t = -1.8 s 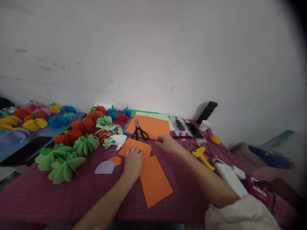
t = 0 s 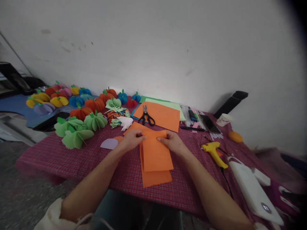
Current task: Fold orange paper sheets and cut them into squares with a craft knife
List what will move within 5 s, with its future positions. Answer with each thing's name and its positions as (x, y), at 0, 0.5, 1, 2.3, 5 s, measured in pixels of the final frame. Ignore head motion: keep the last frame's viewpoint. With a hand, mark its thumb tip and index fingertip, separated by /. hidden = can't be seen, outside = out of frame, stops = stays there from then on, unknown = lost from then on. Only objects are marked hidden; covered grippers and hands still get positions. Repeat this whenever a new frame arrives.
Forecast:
small orange paper piece: (156, 151) (179, 131) (158, 124) hidden hidden
small orange paper piece: (156, 177) (156, 177) (161, 170) (150, 134) hidden
left hand: (146, 137)/(142, 141) (148, 149)/(145, 143) (154, 154)/(152, 157) (131, 126)/(129, 120) (141, 141)/(141, 136)
right hand: (158, 139)/(157, 137) (178, 125)/(178, 125) (165, 132)/(166, 131) (161, 134)/(162, 136) unknown

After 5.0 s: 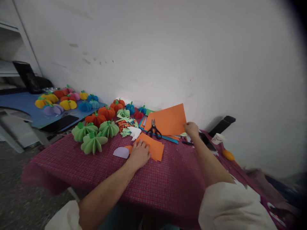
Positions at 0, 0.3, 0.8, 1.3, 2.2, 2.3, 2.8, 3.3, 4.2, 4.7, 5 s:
large orange paper sheet: hidden (170, 121) (170, 128) stops
left hand: (151, 152)/(149, 147) (150, 150)/(150, 146) (140, 143)/(143, 144) (141, 146)/(143, 148) (154, 145)/(150, 140) (154, 147)/(151, 141) (146, 142)/(143, 130) (147, 146)/(150, 146) (149, 143)/(148, 147) (151, 142)/(151, 142) (153, 145)/(153, 146)

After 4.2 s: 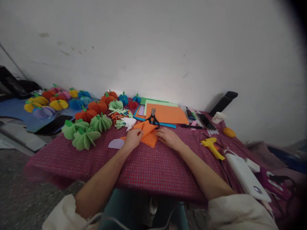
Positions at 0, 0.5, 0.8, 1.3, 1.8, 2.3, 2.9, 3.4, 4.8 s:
right hand: (158, 138)/(154, 136) (155, 134)/(154, 133) (154, 133)/(155, 133) (158, 135)/(155, 132) (153, 139)/(150, 138) (156, 133)/(152, 132) (155, 133)/(156, 136) (156, 133)/(156, 136) (159, 129)/(159, 136)

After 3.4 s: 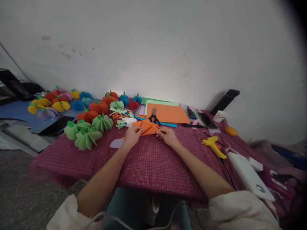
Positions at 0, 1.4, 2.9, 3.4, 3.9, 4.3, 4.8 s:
stack of small orange paper pieces: (147, 128) (152, 131) (141, 134) (139, 136) stops
large orange paper sheet: (168, 113) (168, 113) (168, 113) (165, 113) (176, 105) (198, 84) (177, 128)
left hand: (142, 129)/(142, 131) (147, 134)/(147, 133) (152, 147)/(152, 134) (152, 145)/(152, 137) (152, 145)/(151, 139) (152, 146)/(150, 138) (143, 129)/(143, 128)
right hand: (157, 132)/(157, 136) (160, 129)/(160, 135) (164, 127)/(166, 120) (179, 120)/(177, 120) (187, 102)/(185, 104) (216, 77)/(213, 80) (175, 147)/(172, 146)

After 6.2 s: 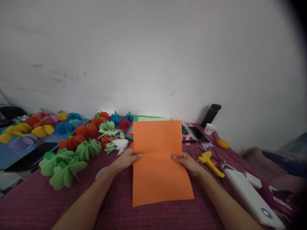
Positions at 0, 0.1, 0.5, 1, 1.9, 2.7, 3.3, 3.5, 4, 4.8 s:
large orange paper sheet: (158, 157) (158, 157) (161, 172) (160, 173) (161, 179) (158, 178) (160, 181) (161, 180) (162, 180) (159, 181)
left hand: (143, 156)/(147, 154) (143, 156)/(147, 154) (141, 156)/(144, 152) (142, 158)/(147, 154) (140, 159)/(144, 160) (132, 151)/(139, 146) (161, 180)/(161, 161) (161, 182)/(161, 162) unknown

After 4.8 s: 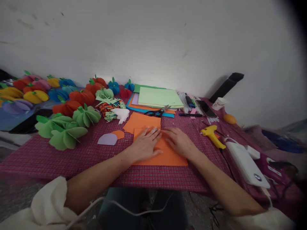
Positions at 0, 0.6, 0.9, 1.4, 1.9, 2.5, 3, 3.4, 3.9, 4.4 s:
large orange paper sheet: (161, 148) (155, 149) (154, 148) (158, 149) (158, 149) (157, 148) (160, 147) stops
left hand: (163, 152)/(163, 135) (153, 140)/(152, 126) (145, 135)/(146, 125) (162, 142)/(164, 130) (161, 141)/(162, 131) (155, 144)/(148, 130) (153, 144)/(143, 130) (165, 145)/(163, 131) (163, 149)/(162, 133) (162, 151)/(153, 131)
right hand: (167, 138)/(161, 131) (160, 145)/(158, 133) stops

